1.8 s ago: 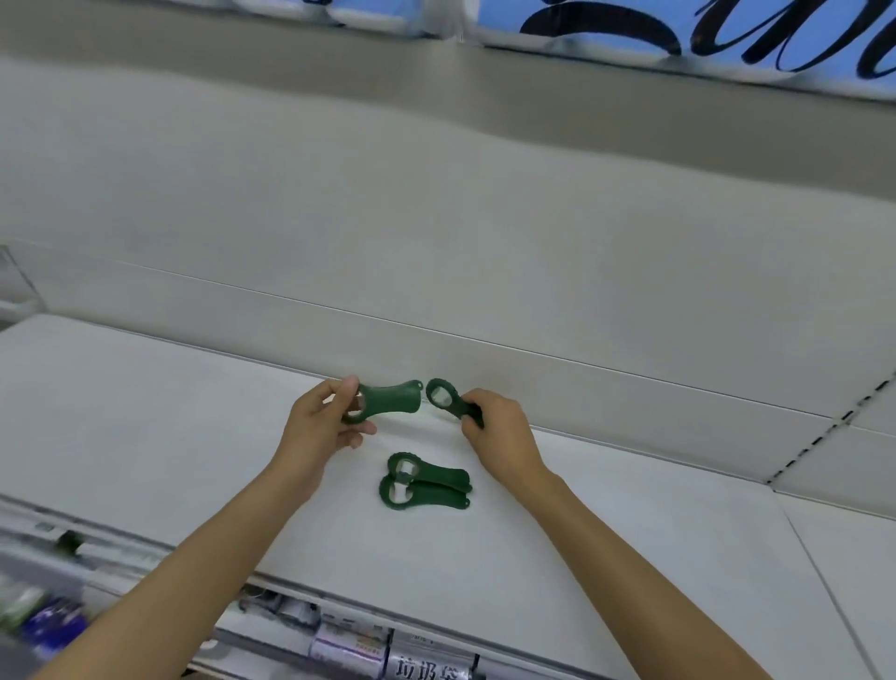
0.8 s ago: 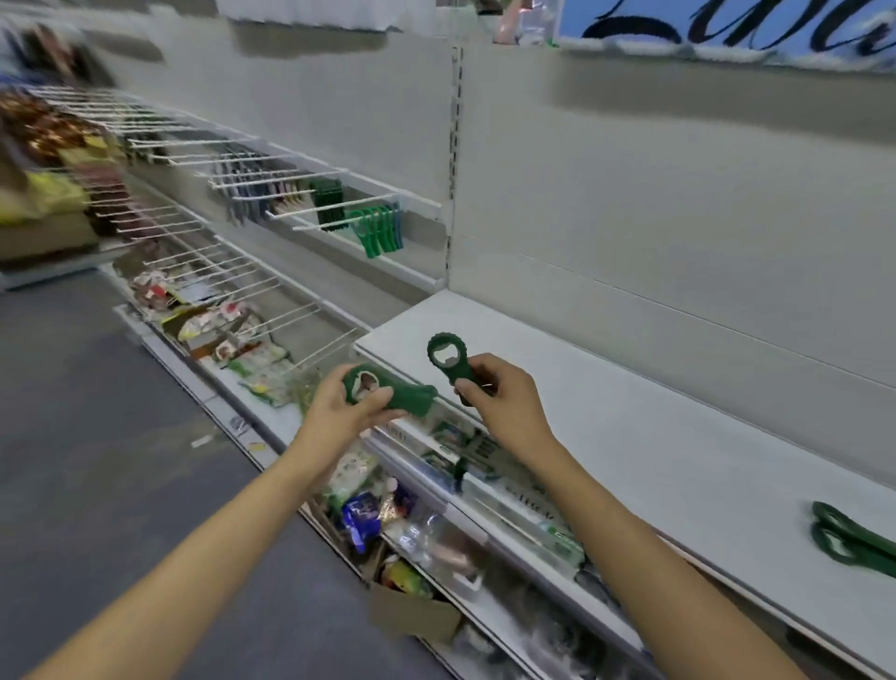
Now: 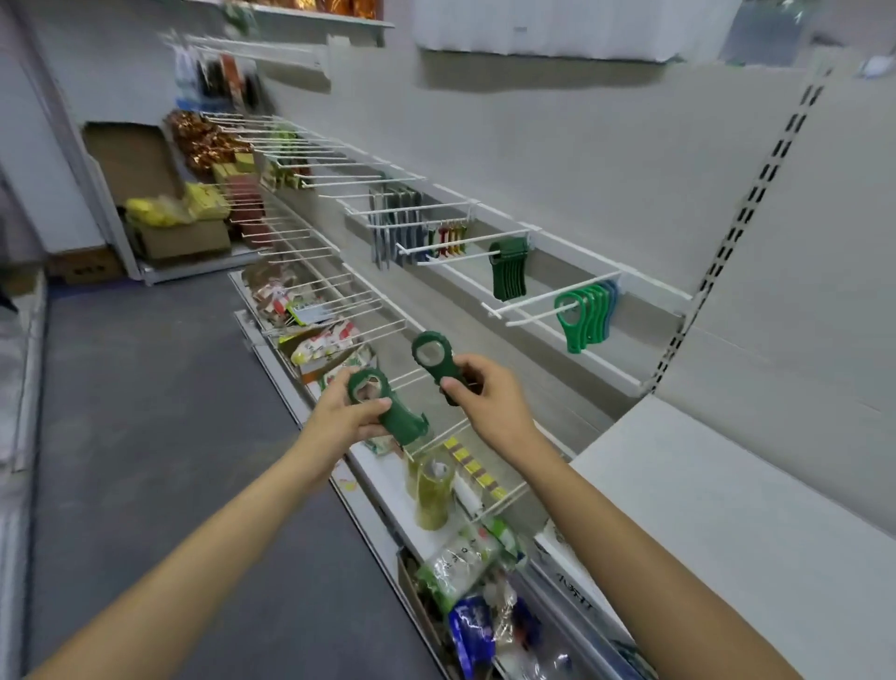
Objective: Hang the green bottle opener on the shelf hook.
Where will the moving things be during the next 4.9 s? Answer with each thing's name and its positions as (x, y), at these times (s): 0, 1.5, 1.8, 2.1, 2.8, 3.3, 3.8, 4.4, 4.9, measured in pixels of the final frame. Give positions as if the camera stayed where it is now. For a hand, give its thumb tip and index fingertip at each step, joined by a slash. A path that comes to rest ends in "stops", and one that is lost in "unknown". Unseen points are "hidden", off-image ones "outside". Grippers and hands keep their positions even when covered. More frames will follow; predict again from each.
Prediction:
dark green bottle opener: (444, 366) (382, 261) (403, 261) (430, 260) (475, 256) (454, 243) (454, 243) (454, 243) hidden
dark green bottle opener: (386, 407) (348, 283) (363, 279) (373, 276) (382, 277) (378, 265) (377, 262) (395, 254) (444, 254)
left hand: (386, 405)/(382, 380) (379, 312)/(386, 307) (391, 310)/(397, 302) (395, 308)/(403, 300) (397, 308)/(406, 302) (399, 299)/(407, 289) (395, 284)/(411, 271) (397, 251)/(403, 247) (394, 248)/(402, 250)
right hand: (443, 380)/(437, 374) (413, 295)/(413, 289) (429, 295)/(427, 289) (454, 290)/(450, 286) (488, 278)/(502, 279) (479, 283)/(489, 278) (415, 307)/(415, 300) (425, 294)/(421, 286) (466, 285)/(464, 283)

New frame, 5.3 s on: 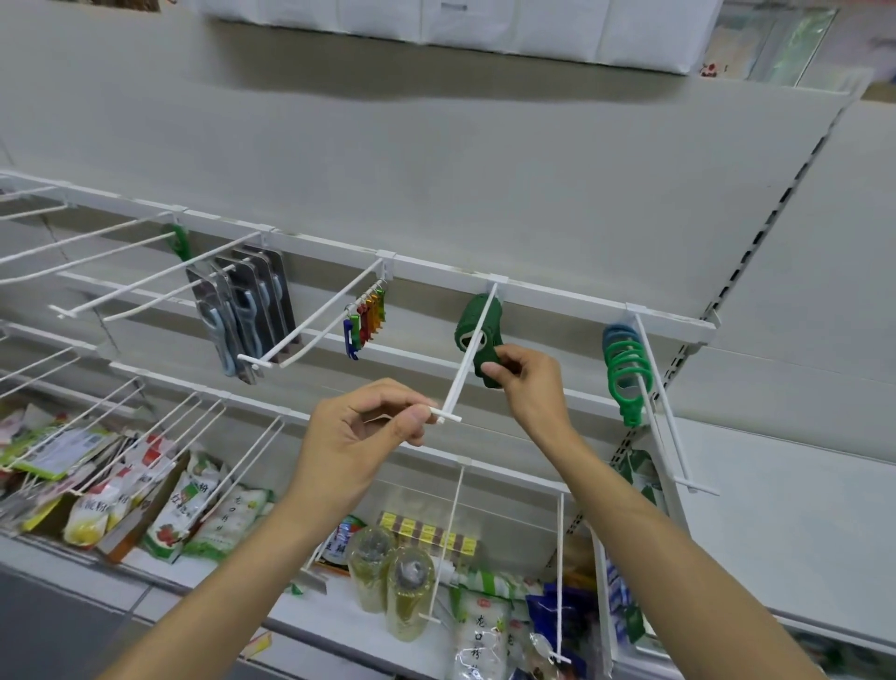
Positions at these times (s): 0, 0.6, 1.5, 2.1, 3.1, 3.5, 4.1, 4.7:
left hand: (423, 414)/(436, 409) (417, 418)/(432, 406) (693, 656)/(714, 610) outside outside outside outside outside
right hand: (486, 367)/(479, 361) (485, 370)/(488, 360) outside/(789, 653) outside outside outside outside outside

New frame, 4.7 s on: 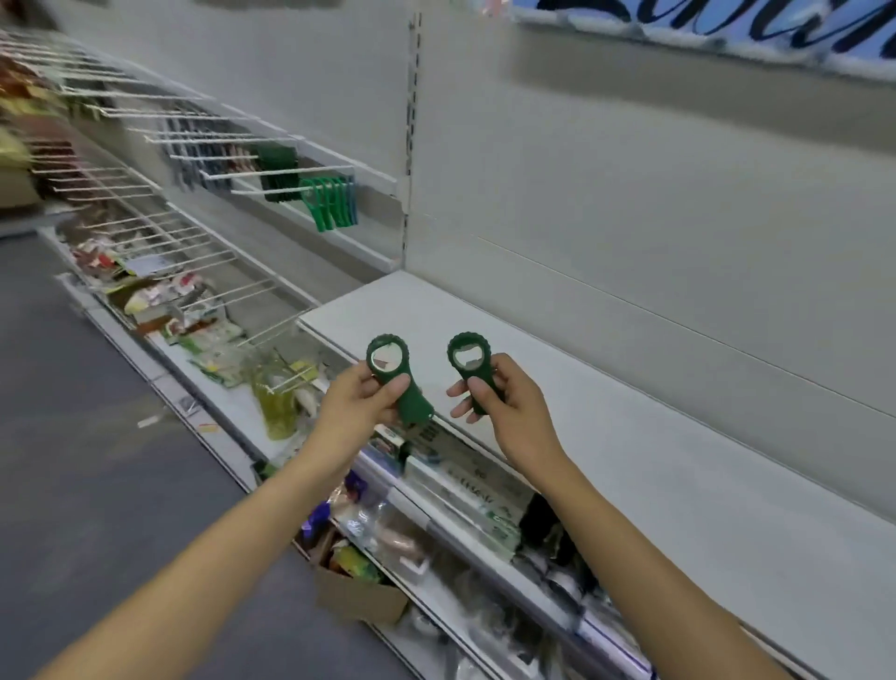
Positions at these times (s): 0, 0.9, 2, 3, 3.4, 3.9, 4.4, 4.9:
dark green bottle opener: (476, 372) (194, 234) (166, 169) (244, 166) (241, 163) (239, 162) (179, 127) (179, 127)
dark green bottle opener: (399, 379) (150, 247) (157, 202) (185, 203) (177, 206) (167, 211) (166, 193) (182, 189)
left hand: (403, 378)/(405, 365) (144, 244)/(147, 232) (141, 196)/(152, 188) (172, 196)/(185, 190) (166, 203)/(174, 194) (155, 210)/(165, 199) (155, 192)/(160, 175) (137, 137)/(148, 133)
right hand: (477, 379)/(470, 379) (194, 240)/(187, 236) (174, 178)/(171, 177) (252, 178)/(252, 183) (252, 175)/(257, 174) (255, 175)/(262, 175) (164, 189)/(169, 186) (172, 195)/(170, 189)

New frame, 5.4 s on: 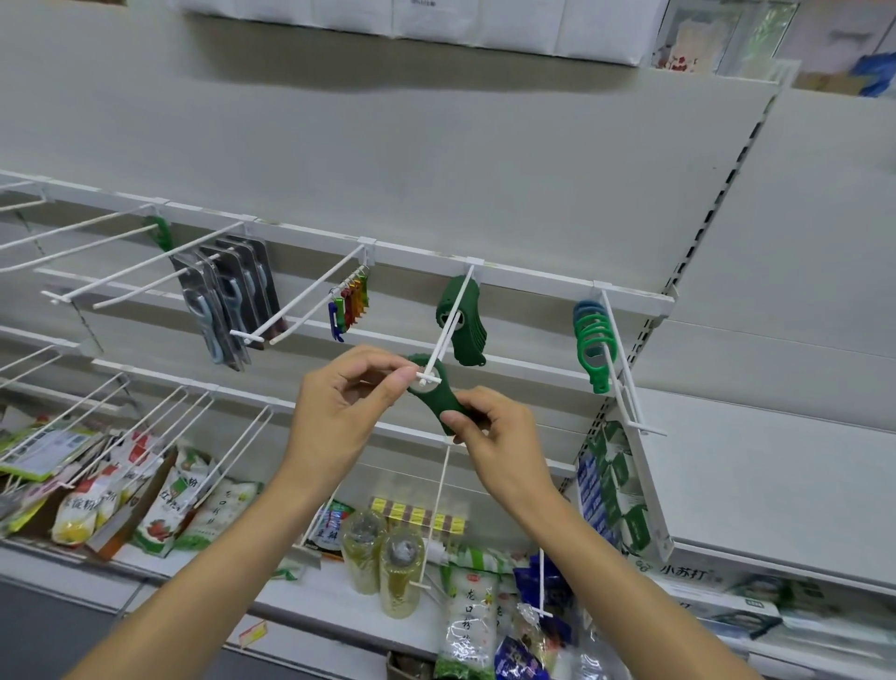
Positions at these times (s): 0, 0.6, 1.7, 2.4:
dark green bottle opener: (441, 395) (456, 349) (460, 336) (462, 333)
right hand: (446, 413)/(437, 415) (465, 365)/(460, 371) (470, 355)/(475, 347) (458, 350)/(477, 328)

